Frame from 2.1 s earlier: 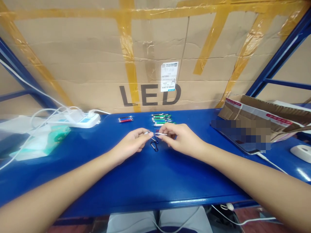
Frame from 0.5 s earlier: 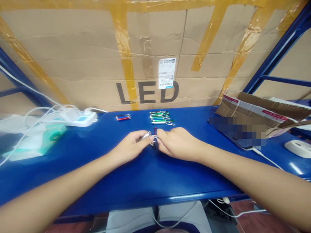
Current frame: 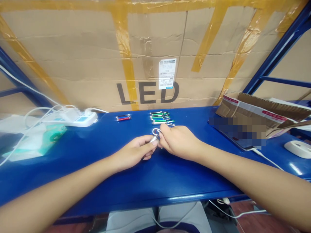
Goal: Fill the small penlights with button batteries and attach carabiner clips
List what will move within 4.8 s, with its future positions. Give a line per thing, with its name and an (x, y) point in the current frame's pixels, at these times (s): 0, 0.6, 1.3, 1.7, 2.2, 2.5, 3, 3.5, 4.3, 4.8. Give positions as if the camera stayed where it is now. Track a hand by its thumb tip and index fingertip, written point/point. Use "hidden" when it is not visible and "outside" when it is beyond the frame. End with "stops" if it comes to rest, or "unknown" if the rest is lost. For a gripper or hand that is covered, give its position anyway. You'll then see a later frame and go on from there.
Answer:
silver penlight: (153, 140) (147, 131) (159, 126) stops
silver carabiner clip: (157, 132) (160, 130) (170, 125) hidden hidden hidden hidden hidden hidden (173, 125)
red penlight: (124, 118) (124, 118) (124, 118) (124, 118) (126, 121) (128, 126) (133, 132) (138, 133) (141, 135) (142, 135)
red carabiner clip: (156, 131) (156, 131) (156, 131) (156, 131) (157, 134) (161, 135) (165, 140) (167, 141) (154, 136) (153, 140)
blue penlight: (124, 120) (124, 120) hidden hidden (126, 123) (128, 128) (132, 134) (131, 133) (127, 133) (127, 133)
black penlight: (123, 116) (123, 116) hidden hidden (126, 119) (128, 124) (134, 130) (133, 129) stops
left hand: (161, 140)/(155, 149) (152, 130)/(153, 130) (137, 122)/(133, 128) (128, 123)/(126, 115) (126, 122)/(126, 117) (132, 128)/(132, 123) (136, 135)/(136, 132) (143, 134)/(141, 134) (153, 135)/(150, 145) (153, 137)/(145, 146)
right hand: (159, 135)/(162, 133) (163, 129)/(165, 135) (164, 127)/(163, 127) (165, 129)/(163, 128) (161, 136)/(157, 134) (167, 138)/(164, 138) (168, 139)/(160, 138) (173, 142)/(166, 142) (155, 135)/(155, 131) (155, 145)/(162, 147)

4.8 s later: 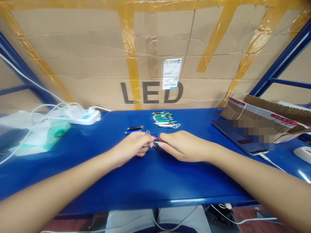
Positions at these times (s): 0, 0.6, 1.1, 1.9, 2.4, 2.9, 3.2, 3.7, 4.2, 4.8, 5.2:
red penlight: (146, 135) (148, 134) (155, 140) (149, 133) (150, 129) (163, 128) (162, 128) (163, 127) (166, 127) stops
red carabiner clip: (157, 140) (160, 139) (159, 133) (163, 130) (166, 127) (177, 127) stops
blue penlight: (130, 133) (130, 133) (130, 133) (130, 133) (130, 133) (130, 133) (130, 133) (138, 133) (149, 134) (155, 134) (156, 133)
blue carabiner clip: (156, 138) (156, 138) (156, 138) (156, 138) (156, 138) (156, 138) (156, 138) (156, 138) (168, 137) (163, 135) (161, 134)
left hand: (157, 137)/(149, 146) (160, 135)/(153, 146) (164, 143)/(158, 150) (151, 132)/(152, 130) (148, 128)/(148, 122) (143, 120)/(139, 132) (139, 131)/(137, 128) (138, 133)/(136, 132) (149, 137)/(149, 132) (153, 132)/(151, 136) (154, 129)/(154, 138)
right hand: (158, 145)/(165, 148) (160, 141)/(166, 144) (159, 137)/(166, 139) (164, 130)/(170, 135) (166, 126)/(172, 130) (177, 124)/(179, 121) (169, 132)/(167, 131) (165, 129)/(165, 132) (168, 143)/(168, 143) (163, 138)/(167, 137) (160, 133)/(162, 134)

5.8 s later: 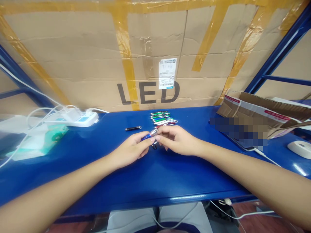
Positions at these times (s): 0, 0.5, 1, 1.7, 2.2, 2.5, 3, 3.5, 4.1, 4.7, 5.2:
blue penlight: (149, 135) (151, 133) (151, 132) (154, 132) (156, 136) (153, 134) (150, 131) (163, 132) (165, 129) stops
blue carabiner clip: (157, 138) (156, 142) (156, 142) (160, 135) (160, 129) (160, 129) (165, 130) (172, 127) stops
black penlight: (133, 129) (133, 129) (133, 129) (133, 129) (133, 129) (133, 129) hidden hidden (137, 132) (143, 136) (142, 139)
black carabiner clip: (154, 146) (154, 146) (154, 146) (154, 146) (154, 146) (154, 146) (154, 146) (154, 146) (156, 145) (156, 151) (157, 139)
left hand: (156, 136)/(155, 143) (156, 136)/(146, 145) (156, 136)/(145, 145) (155, 135)/(148, 147) (158, 139)/(149, 153) (155, 137)/(149, 152) (148, 132)/(146, 127) (141, 125)/(133, 134) (141, 133)/(139, 133) (150, 139)/(148, 140) (155, 139)/(153, 144)
right hand: (154, 138)/(157, 142) (157, 147)/(161, 147) (157, 147)/(163, 148) (160, 139)/(164, 141) (161, 132)/(166, 133) (162, 131)/(165, 133) (164, 130)/(162, 132) (169, 128)/(169, 123) (161, 150)/(160, 150) (158, 150)/(153, 146) (156, 138)/(159, 138)

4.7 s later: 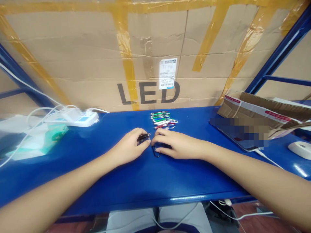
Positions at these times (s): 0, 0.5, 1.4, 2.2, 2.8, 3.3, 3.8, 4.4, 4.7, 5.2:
blue penlight: (166, 128) (166, 128) (166, 128) (166, 128) (166, 128) (166, 128) (165, 130) (161, 120) (162, 120) (166, 123)
black penlight: (143, 137) (142, 139) (142, 139) (154, 143) (151, 146) (156, 139) (166, 134) (164, 124) (164, 123) (164, 127)
black carabiner clip: (156, 151) (157, 140) (156, 142) (158, 133) (157, 132) (168, 139) (171, 134) (171, 125) (172, 124) (171, 128)
left hand: (150, 140)/(148, 140) (155, 140)/(153, 145) (154, 138)/(150, 147) (160, 140)/(159, 149) (160, 136)/(159, 144) (153, 141)/(155, 136) (167, 137)/(165, 118) (164, 127)/(165, 111) (164, 127)/(166, 112) (164, 128)/(164, 127)
right hand: (158, 150)/(153, 147) (156, 138)/(160, 138) (156, 147)/(161, 148) (160, 133)/(164, 139) (160, 133)/(164, 139) (168, 141)/(173, 145) (180, 125)/(180, 128) (177, 125)/(177, 128) (173, 127)/(173, 124) (171, 129)/(171, 130)

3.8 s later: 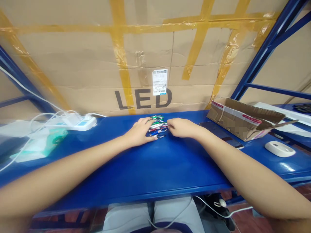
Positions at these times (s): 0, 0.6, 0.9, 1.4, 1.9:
blue penlight: (155, 132) (153, 123) (154, 124) (157, 127) (157, 127)
black penlight: (155, 136) (155, 127) (155, 126) (153, 130) (146, 133)
black carabiner clip: (162, 136) (162, 128) (162, 127) (161, 131) (154, 132)
left hand: (157, 138)/(156, 122) (156, 130)/(158, 115) (156, 130)/(158, 116) (155, 131)/(156, 130) (150, 136)/(150, 133)
right hand: (169, 127)/(170, 130) (167, 128)/(167, 130) (163, 130)/(164, 127) (162, 131)/(162, 132) (157, 134)/(153, 131)

